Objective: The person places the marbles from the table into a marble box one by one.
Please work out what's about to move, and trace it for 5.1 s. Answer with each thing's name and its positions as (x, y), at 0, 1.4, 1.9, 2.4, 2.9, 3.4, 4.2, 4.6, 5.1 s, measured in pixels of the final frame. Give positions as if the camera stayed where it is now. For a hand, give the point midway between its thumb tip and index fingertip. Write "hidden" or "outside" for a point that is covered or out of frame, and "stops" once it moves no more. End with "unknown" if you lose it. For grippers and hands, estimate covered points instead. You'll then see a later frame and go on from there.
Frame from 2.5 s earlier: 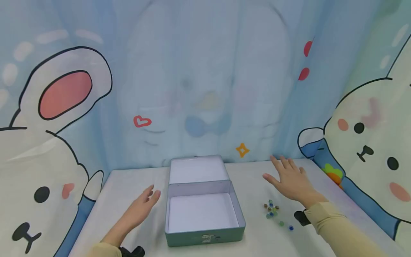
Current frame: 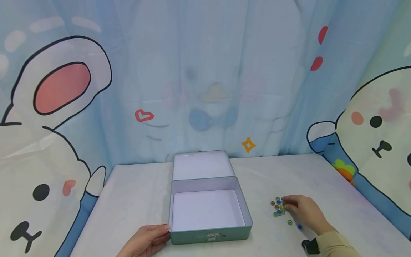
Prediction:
brown marble: (284, 206) (243, 184) (208, 202) (210, 220) stops
teal marble: (277, 198) (277, 198) (277, 198) (277, 198) (277, 198) (277, 198) (277, 198) (261, 186) (209, 192)
right hand: (292, 200) (252, 177) (218, 196) (220, 199) (250, 175) (286, 187) (285, 195) (269, 181) (221, 187)

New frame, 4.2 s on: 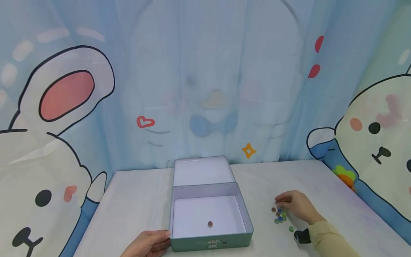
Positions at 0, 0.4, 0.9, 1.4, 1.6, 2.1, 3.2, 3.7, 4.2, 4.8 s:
teal marble: (278, 203) (262, 191) (210, 198) (209, 213) (215, 220) stops
blue marble: (279, 210) (279, 210) (279, 210) (279, 210) (279, 210) (279, 210) (279, 210) (279, 207) (255, 190) (214, 194)
right hand: (286, 200) (270, 186) (222, 192) (224, 205) (226, 204) (246, 184) (287, 206) (287, 202) (265, 185) (225, 190)

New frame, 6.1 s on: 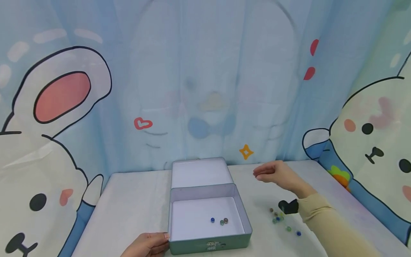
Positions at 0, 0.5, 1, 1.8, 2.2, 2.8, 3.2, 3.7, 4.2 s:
yellow-green marble: (282, 214) (282, 214) (282, 214) (270, 193) (217, 194) (214, 210) (220, 218) stops
right hand: (263, 174) (287, 195) (289, 208) (277, 188) (229, 191) (226, 206) (232, 194) (288, 185) (281, 203)

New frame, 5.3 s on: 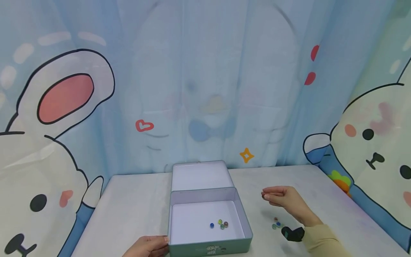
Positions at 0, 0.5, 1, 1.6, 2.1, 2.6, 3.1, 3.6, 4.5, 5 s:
brown marble: (263, 196) (215, 204) (212, 213) (217, 215) stops
brown marble: (275, 219) (275, 219) (275, 219) (275, 219) (275, 219) (276, 219) (277, 218) (251, 201) (211, 217) (225, 234)
right hand: (272, 191) (225, 199) (226, 209) (236, 190) (283, 194) (283, 213) (283, 211) (259, 196) (226, 214) (225, 211)

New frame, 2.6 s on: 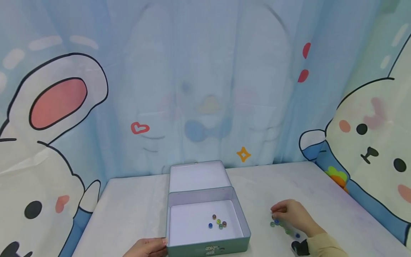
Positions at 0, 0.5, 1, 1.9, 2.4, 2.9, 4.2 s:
brown marble: (274, 217) (274, 215) (247, 199) (210, 216) (232, 210) stops
right hand: (281, 210) (281, 208) (256, 194) (224, 213) (223, 211) (240, 188) (288, 216)

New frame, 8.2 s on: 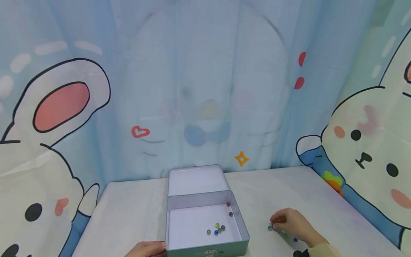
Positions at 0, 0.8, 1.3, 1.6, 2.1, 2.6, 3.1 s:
blue marble: (273, 226) (259, 202) (202, 210) (204, 220) (214, 226) stops
right hand: (281, 221) (267, 195) (214, 207) (219, 216) (219, 209) (270, 192) (298, 226)

